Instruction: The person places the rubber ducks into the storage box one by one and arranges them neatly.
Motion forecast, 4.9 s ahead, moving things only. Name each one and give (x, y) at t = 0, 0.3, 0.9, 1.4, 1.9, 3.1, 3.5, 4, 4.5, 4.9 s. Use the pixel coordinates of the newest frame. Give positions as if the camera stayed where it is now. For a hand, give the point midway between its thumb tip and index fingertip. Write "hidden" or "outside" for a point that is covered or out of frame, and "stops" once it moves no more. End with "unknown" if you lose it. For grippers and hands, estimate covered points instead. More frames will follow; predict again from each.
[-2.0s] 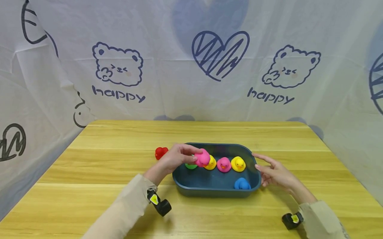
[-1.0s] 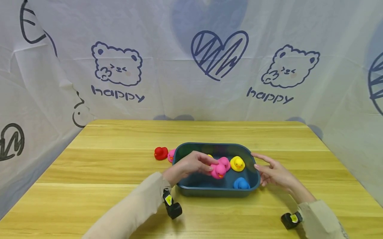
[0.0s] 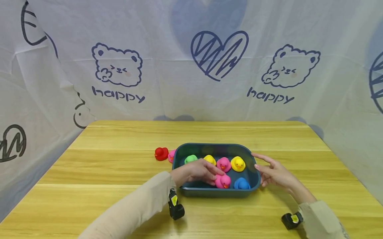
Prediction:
left hand: (218, 174) (218, 177) (217, 177) (217, 175) (216, 169) (203, 156) (197, 154) (190, 151) (183, 147) (178, 144)

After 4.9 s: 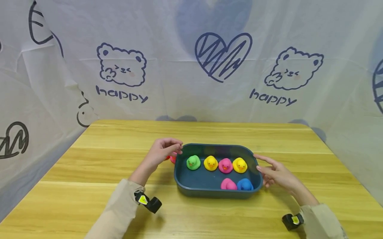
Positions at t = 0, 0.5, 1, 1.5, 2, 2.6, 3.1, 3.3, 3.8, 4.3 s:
red rubber duck: (166, 157) (166, 157) (166, 157) (166, 157) (166, 157) (163, 155) (163, 156) (164, 157) (162, 156) (161, 151)
left hand: (181, 144) (172, 141) (166, 140) (161, 142) (160, 146) (162, 151) (164, 154) (164, 154) (164, 153) (164, 149)

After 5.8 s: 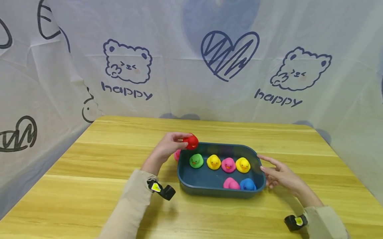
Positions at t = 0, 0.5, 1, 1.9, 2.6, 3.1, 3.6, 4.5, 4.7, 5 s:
red rubber duck: (191, 142) (203, 147) (211, 156) (217, 176) (215, 182) stops
left hand: (189, 139) (201, 145) (208, 153) (213, 170) (212, 176) (211, 176) (209, 174) (203, 154) (199, 150) (194, 145)

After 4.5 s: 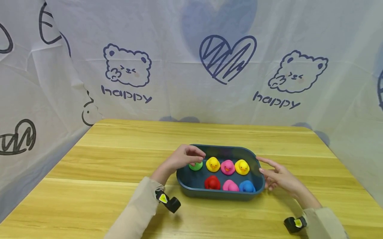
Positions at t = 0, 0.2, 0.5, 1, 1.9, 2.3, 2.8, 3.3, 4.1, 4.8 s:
left hand: (202, 156) (198, 152) (193, 147) (182, 141) (178, 150) (178, 151) (178, 154) (176, 151) (174, 149) (172, 147)

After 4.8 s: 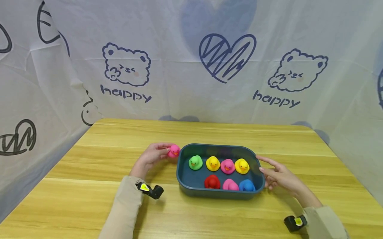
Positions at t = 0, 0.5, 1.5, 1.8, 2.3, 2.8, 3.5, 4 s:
pink rubber duck: (174, 151) (174, 148) (188, 147) (195, 153) (200, 165) (200, 177) (197, 183) (197, 183)
left hand: (172, 146) (171, 142) (184, 141) (192, 145) (199, 157) (201, 168) (199, 174) (198, 170)

